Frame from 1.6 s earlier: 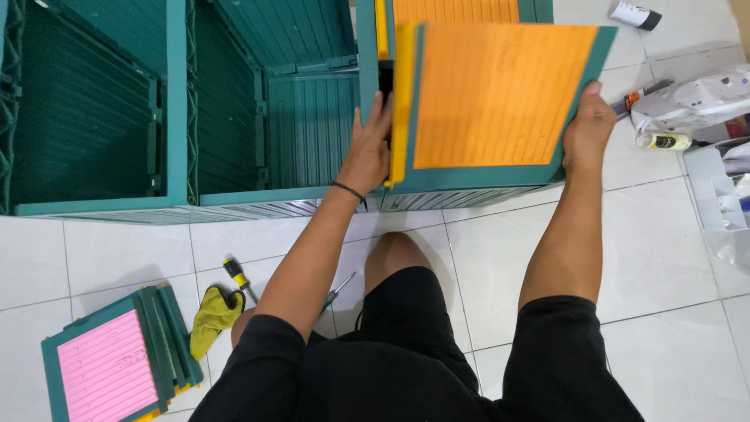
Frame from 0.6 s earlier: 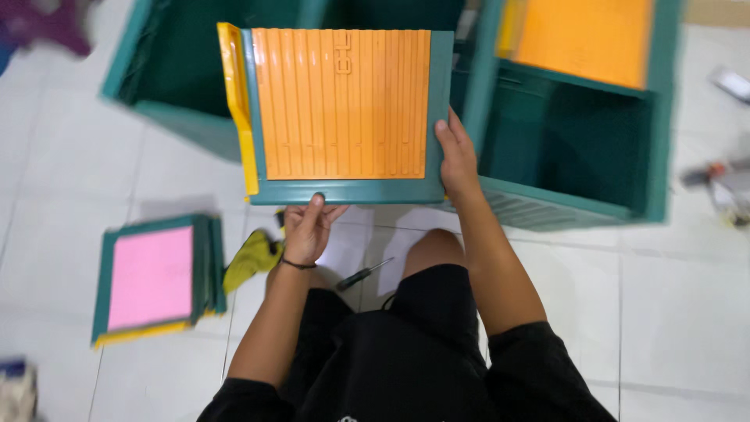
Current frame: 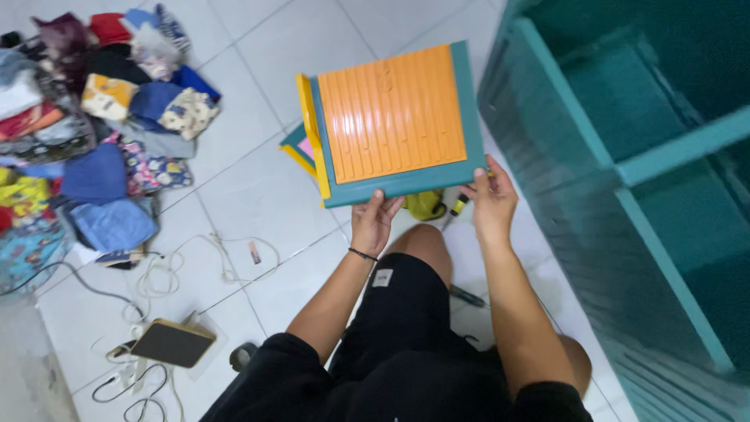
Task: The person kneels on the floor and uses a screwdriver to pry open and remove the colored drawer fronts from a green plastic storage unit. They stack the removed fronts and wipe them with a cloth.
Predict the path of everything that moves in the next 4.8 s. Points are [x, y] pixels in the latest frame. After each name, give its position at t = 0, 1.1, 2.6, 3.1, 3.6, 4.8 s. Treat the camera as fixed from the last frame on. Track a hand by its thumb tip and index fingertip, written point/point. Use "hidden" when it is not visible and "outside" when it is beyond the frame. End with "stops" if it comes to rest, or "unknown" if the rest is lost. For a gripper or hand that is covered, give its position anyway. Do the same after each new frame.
orange drawer front with green frame and yellow handle: [389, 121] [338, 145] [387, 123] stops
left hand: [378, 193]/[381, 182] [333, 198]/[325, 200] [600, 212]/[614, 174] outside outside outside
right hand: [479, 170]/[484, 156] [400, 129]/[401, 122] outside outside outside outside

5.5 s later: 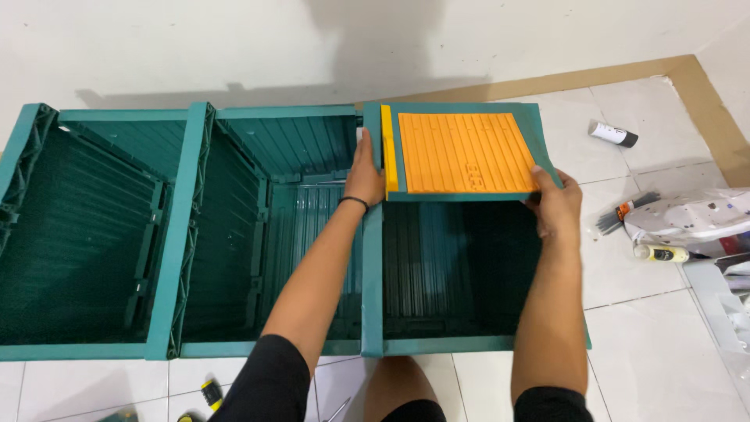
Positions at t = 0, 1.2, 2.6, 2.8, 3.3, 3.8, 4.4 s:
orange drawer front with green frame and yellow handle: [464, 150] [463, 178] [489, 157] [481, 163] [477, 168] [493, 160] [434, 162]
left hand: [383, 170]/[362, 126] [390, 148]/[371, 126] [393, 161]/[373, 126] [390, 160]/[366, 124] [392, 162]/[380, 126] [394, 166]/[386, 116] [337, 158]/[365, 152]
right hand: [541, 168]/[539, 169] [385, 224]/[389, 191] [412, 168]/[411, 173] [399, 178]/[400, 181] [411, 208]/[401, 165] [431, 184]/[423, 162] [399, 211]/[389, 176]

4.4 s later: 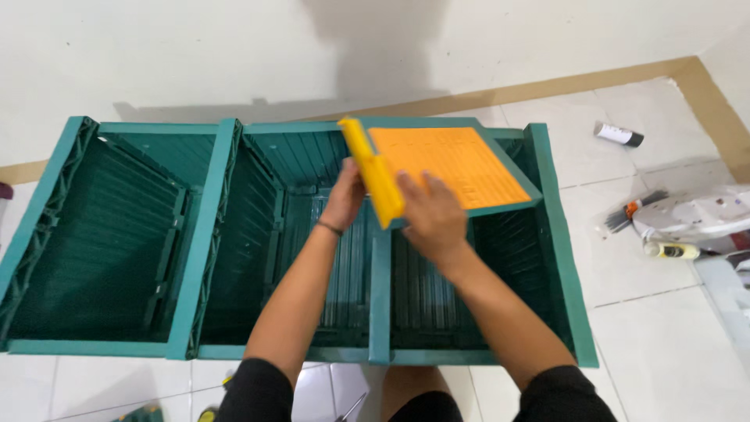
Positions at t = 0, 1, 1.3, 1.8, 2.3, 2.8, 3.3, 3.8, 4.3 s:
orange drawer front with green frame and yellow handle: [443, 168] [118, 421] outside outside outside outside stops
green plastic storage unit: [299, 240] [299, 240] [299, 240] [299, 240] [299, 240] [299, 240] [343, 239] [365, 235] [402, 219]
left hand: [348, 164]/[375, 158] outside outside outside outside outside [275, 329]/[248, 299] [299, 308]/[277, 279] [354, 301]/[335, 269]
right hand: [410, 215]/[402, 181] [252, 381]/[237, 353] [268, 392]/[259, 372] [287, 351]/[278, 333] [285, 355]/[275, 339] [408, 322]/[412, 296] [463, 296]/[478, 284] [494, 278]/[508, 264] [501, 276]/[512, 251]

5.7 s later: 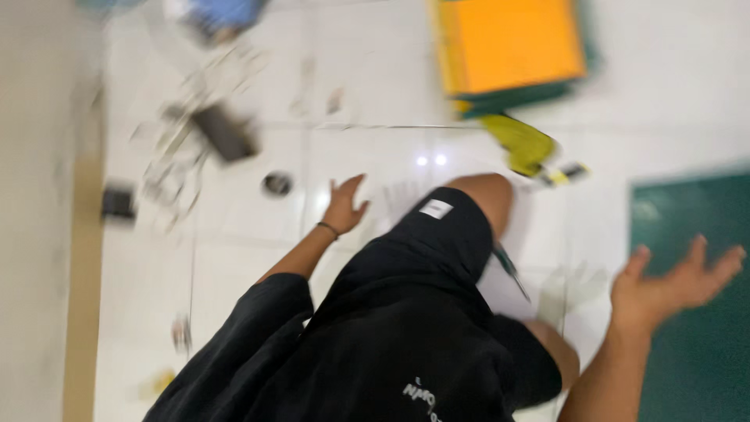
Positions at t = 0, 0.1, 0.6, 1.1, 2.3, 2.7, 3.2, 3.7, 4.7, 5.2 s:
left hand: [367, 203]/[364, 175] [365, 213]/[359, 185] [384, 196]/[361, 155] [469, 158]/[464, 105] [676, 323]/[746, 302] [702, 334]/outside [720, 309]/outside [652, 258]/[726, 244] [463, 127]/[469, 82] [404, 98]/[381, 69]
right hand: [643, 259]/[703, 251] [621, 238]/[665, 218] [493, 185]/[511, 156] [559, 167]/[600, 146] outside outside outside [692, 370]/[743, 392] [634, 260]/[702, 272] [544, 145]/[573, 136]

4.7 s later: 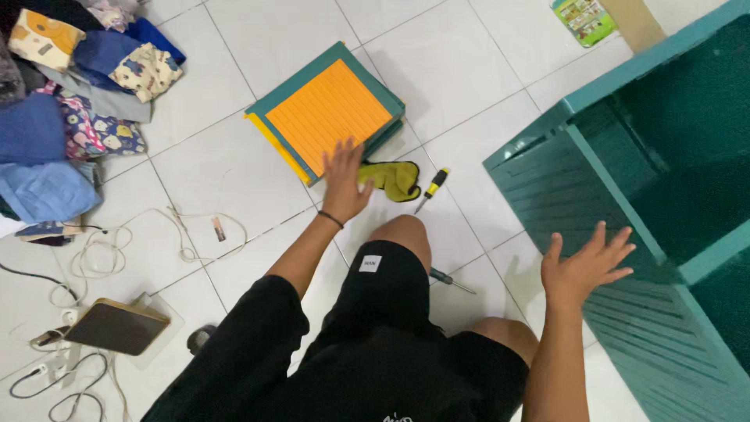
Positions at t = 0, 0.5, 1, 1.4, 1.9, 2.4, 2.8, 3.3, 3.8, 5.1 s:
orange drawer front with green frame and yellow handle: [327, 114] [327, 114] [319, 95] [312, 106] [304, 214] [323, 254] [322, 250] [326, 261] stops
yellow-green and gray cloth: [393, 179] [393, 179] [393, 179] [381, 165] [388, 170] [384, 183] [393, 214] [388, 238] [385, 227] [375, 252]
left hand: [371, 182]/[359, 144] [310, 176]/[278, 158] [309, 142]/[287, 145] [281, 146]/[280, 154] [262, 277]/[256, 266] [294, 303]/[287, 295] [297, 295]/[289, 286] [370, 279]/[349, 249] [368, 281]/[347, 250] [368, 301]/[335, 252]
right hand: [555, 237]/[605, 224] [443, 172]/[461, 157] [417, 183]/[428, 168] [395, 171]/[406, 161] [401, 175]/[407, 168] [422, 170]/[418, 165] [405, 183]/[396, 180] [378, 254]/[372, 244] [379, 241]/[373, 232] [365, 267]/[359, 257]

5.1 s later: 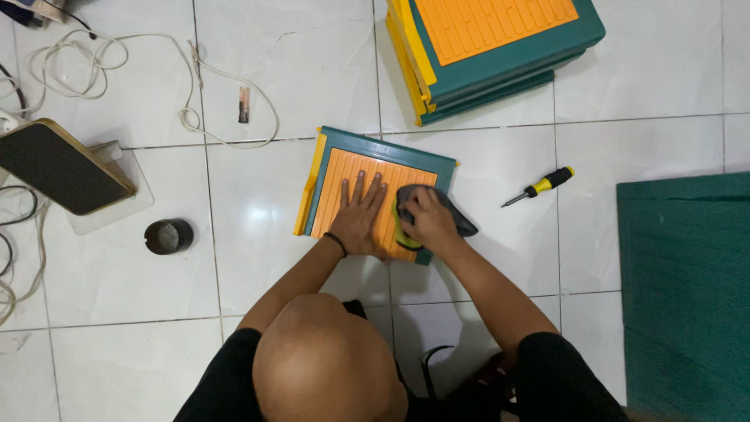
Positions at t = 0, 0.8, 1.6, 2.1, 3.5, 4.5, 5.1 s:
orange drawer front with green frame and yellow handle: [375, 197] [375, 198] [375, 198] [378, 197] [384, 204] stops
yellow-green and gray cloth: [427, 215] [437, 184] [424, 198] [419, 215] [398, 244] [371, 214] [370, 225]
left hand: [385, 261]/[379, 185] [382, 257]/[383, 187] [380, 257]/[382, 184] [382, 255]/[384, 183] [334, 207]/[314, 180] [332, 209]/[319, 178] [317, 200]/[317, 179]
right hand: [403, 222]/[403, 209] [416, 161]/[422, 152] [399, 172]/[405, 163] [399, 186]/[405, 178] [364, 241]/[361, 226] [341, 197]/[333, 185] [325, 223]/[323, 206]

